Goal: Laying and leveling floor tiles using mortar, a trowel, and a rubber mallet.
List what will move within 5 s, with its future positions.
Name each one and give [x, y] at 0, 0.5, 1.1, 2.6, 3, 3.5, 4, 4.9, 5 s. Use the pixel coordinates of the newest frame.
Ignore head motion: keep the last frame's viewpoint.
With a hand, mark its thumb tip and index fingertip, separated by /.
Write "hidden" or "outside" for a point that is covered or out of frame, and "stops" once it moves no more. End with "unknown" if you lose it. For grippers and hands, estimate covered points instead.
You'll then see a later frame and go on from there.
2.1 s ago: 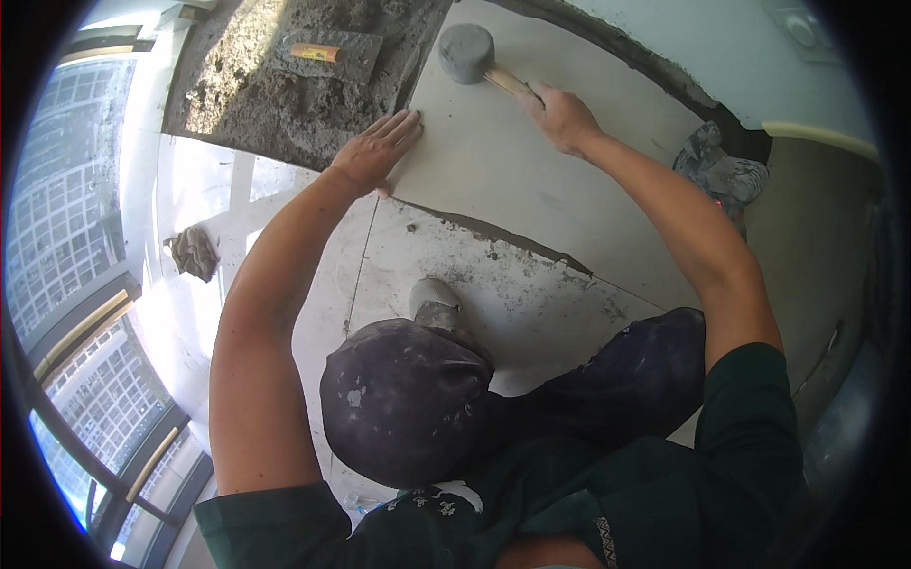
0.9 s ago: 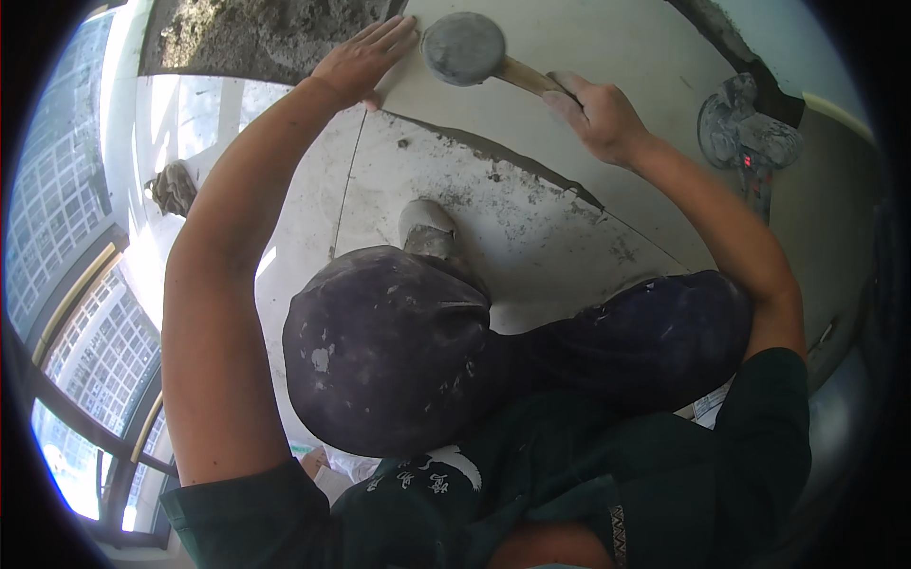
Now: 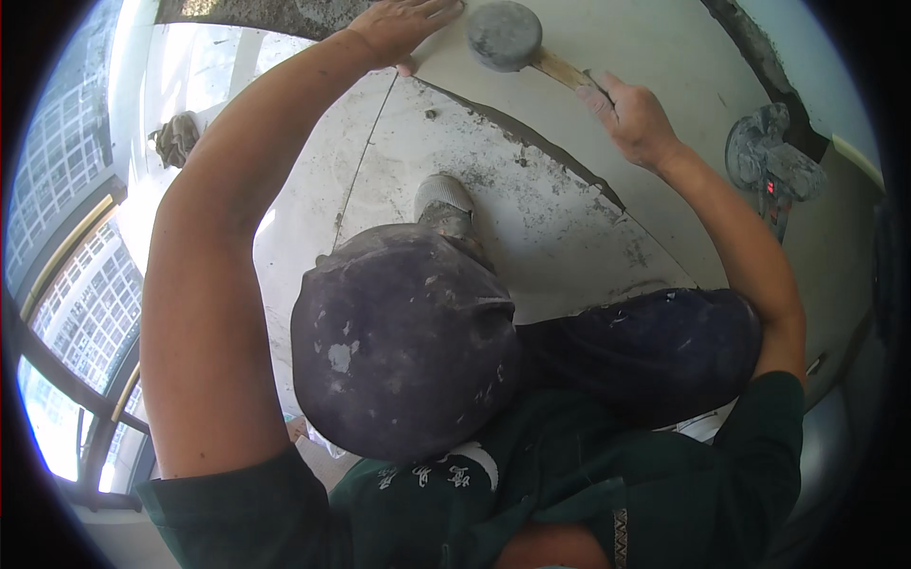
rubber mallet with wooden handle: [524, 48] [538, 81] [590, 104] [696, 225] [702, 226] [695, 229] [730, 254] [698, 228] [690, 229]
left hand: [422, 50]/outside [431, 66]/[485, 2] [381, 59]/outside [494, 33]/[543, 5] [636, 207]/[703, 167] [623, 216]/[683, 169] unknown
right hand: [584, 94]/[590, 77] [593, 115]/[600, 98] [621, 164]/[628, 158] [680, 268]/[667, 270] [687, 272]/[676, 270] [686, 284]/[675, 282] [761, 233]/[781, 237] [695, 265]/[708, 257] [684, 269]/[675, 254]

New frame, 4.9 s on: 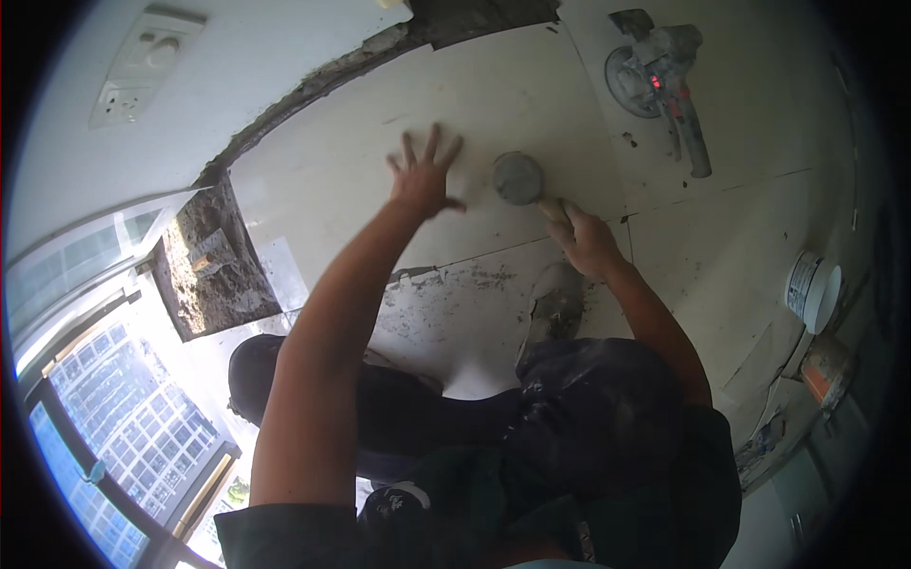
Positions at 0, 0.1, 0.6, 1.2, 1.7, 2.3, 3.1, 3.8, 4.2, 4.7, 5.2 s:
rubber mallet with wooden handle: [528, 189] [531, 196] [516, 69] [532, 63] [510, 57] [524, 65] [534, 93] [534, 156] [555, 198] [583, 189] [580, 212]
left hand: [453, 224]/[451, 144] [451, 198]/[455, 122] [446, 201]/[452, 126] unknown
right hand: [552, 219]/[567, 192] [542, 237]/[540, 230] [519, 116]/[511, 115] [526, 103]/[518, 109] [513, 106]/[508, 115] [526, 107]/[524, 112] [537, 139]/[533, 145] [542, 208]/[544, 201] [568, 237]/[567, 231] [587, 239]/[587, 226] [590, 254]/[588, 242]

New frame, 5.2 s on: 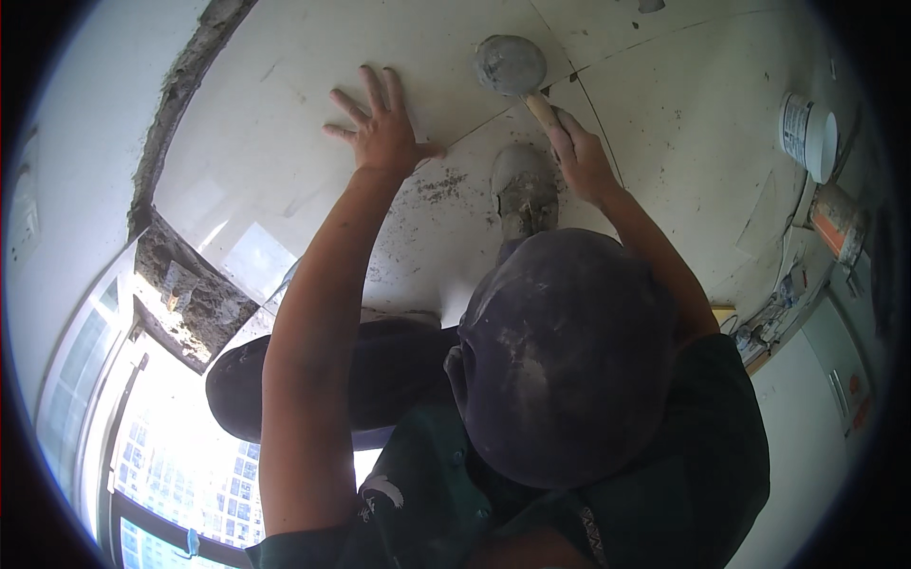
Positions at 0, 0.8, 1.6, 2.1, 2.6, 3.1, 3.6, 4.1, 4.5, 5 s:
rubber mallet with wooden handle: [522, 81] [492, 69] [492, 27] [462, 20] outside outside outside outside outside outside
left hand: [435, 154]/[387, 69] [427, 150]/[381, 69] [432, 155]/[384, 77] [431, 160]/[385, 79] [437, 161]/[388, 77] [426, 162]/[377, 80] [416, 107]/[380, 25] [423, 105]/[384, 20] [424, 102]/[387, 16] [416, 103]/[377, 17]
right hand: [548, 126]/[543, 112] [526, 135]/[525, 116] [519, 91]/[520, 78] [502, 74]/[504, 62] [486, 47]/[490, 35] [423, 21]/[431, 14] [413, 9]/[417, 10] outside outside/[438, 2] [477, 52]/[470, 48]

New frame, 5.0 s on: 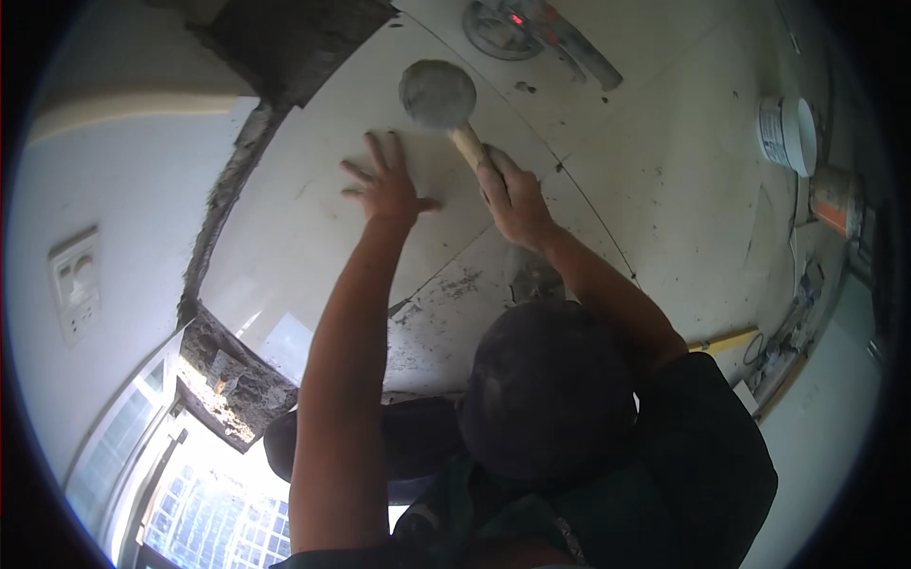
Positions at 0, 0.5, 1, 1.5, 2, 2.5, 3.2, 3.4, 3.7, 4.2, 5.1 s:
rubber mallet with wooden handle: [448, 112] [490, 148] [503, 182] [488, 147] [427, 100] [408, 91] [354, 194] [374, 229] [382, 216] [275, 287] [293, 327]
right hand: [479, 167]/[474, 160] [524, 200]/[520, 186] [531, 218]/[529, 213] [523, 206]/[519, 202] [463, 145]/[464, 145] [446, 135]/[449, 134] [407, 221]/[402, 203] [418, 243]/[412, 220] [427, 234]/[428, 223] [311, 288]/[319, 279] [306, 317]/[312, 304]

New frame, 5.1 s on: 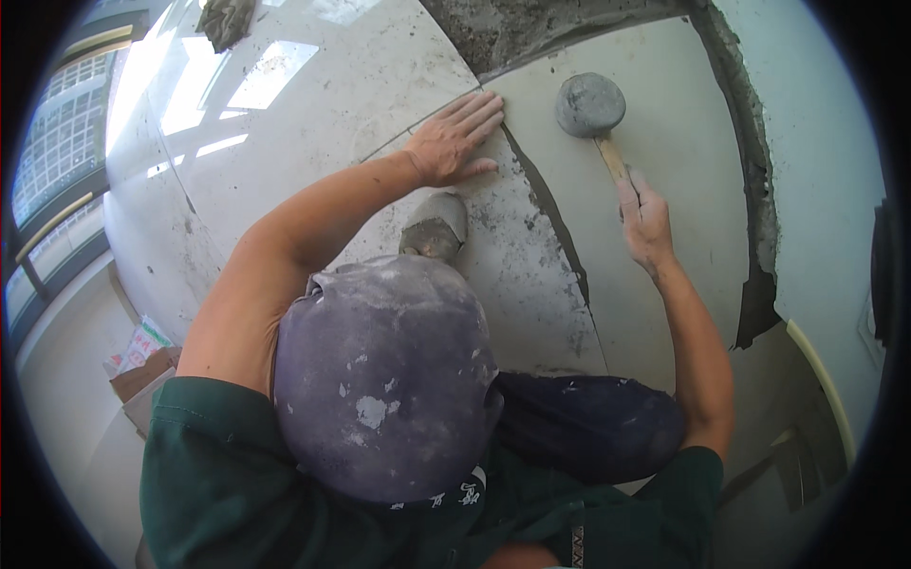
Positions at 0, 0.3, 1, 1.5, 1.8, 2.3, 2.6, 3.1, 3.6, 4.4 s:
rubber mallet with wooden handle: [596, 121] [607, 117] [721, 89] [688, 108] [655, 108] [609, 114] [627, 119] [711, 95] [710, 122] [644, 202]
right hand: [623, 183]/[619, 178] [633, 180]/[630, 173] [699, 163]/[683, 156] [693, 168]/[682, 171] [671, 164]/[662, 164] [625, 166]/[620, 163] [631, 175]/[624, 178] [700, 160]/[681, 171] [702, 183]/[683, 201] [649, 252]/[640, 261]

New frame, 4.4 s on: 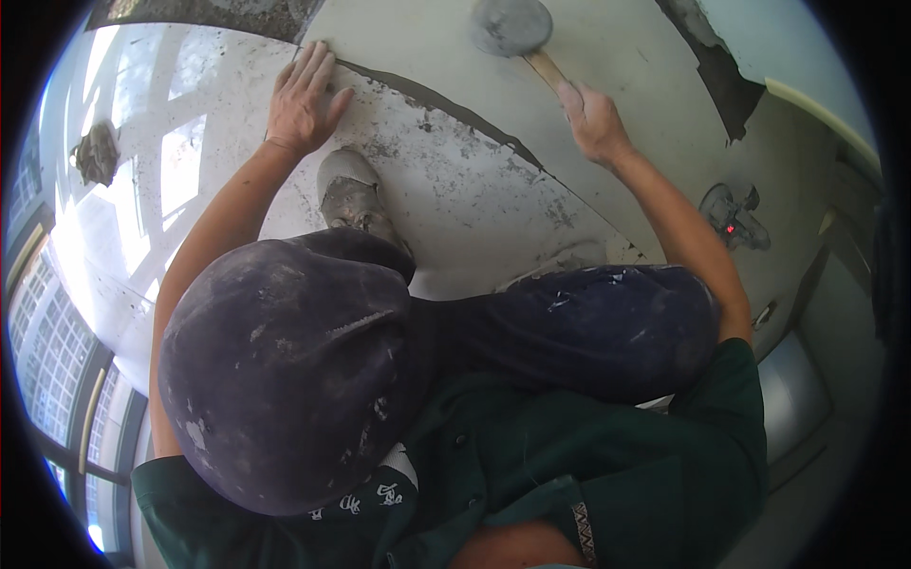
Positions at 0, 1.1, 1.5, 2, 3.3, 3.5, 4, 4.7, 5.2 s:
rubber mallet with wooden handle: [521, 38] [598, 134] [633, 159] [631, 142] stops
flat trowel with orange handle: hidden hidden outside outside [541, 189] [575, 232] [507, 159] [455, 86] [399, 121]
left hand: [343, 90]/[328, 52] [344, 95]/[328, 57] [356, 96]/[332, 55] [242, 78]/[205, 81] [223, 74]/[190, 75] [228, 72]/[194, 73] [228, 78]/[195, 79] [237, 76]/[205, 77] [236, 77]/[204, 76]
right hand: [561, 83]/[565, 99] [601, 183]/[595, 192] [647, 185]/[645, 194] outside [557, 185]/[567, 197] [579, 231]/[586, 242] [499, 161]/[512, 172] [442, 72]/[480, 84] [394, 103]/[430, 115]

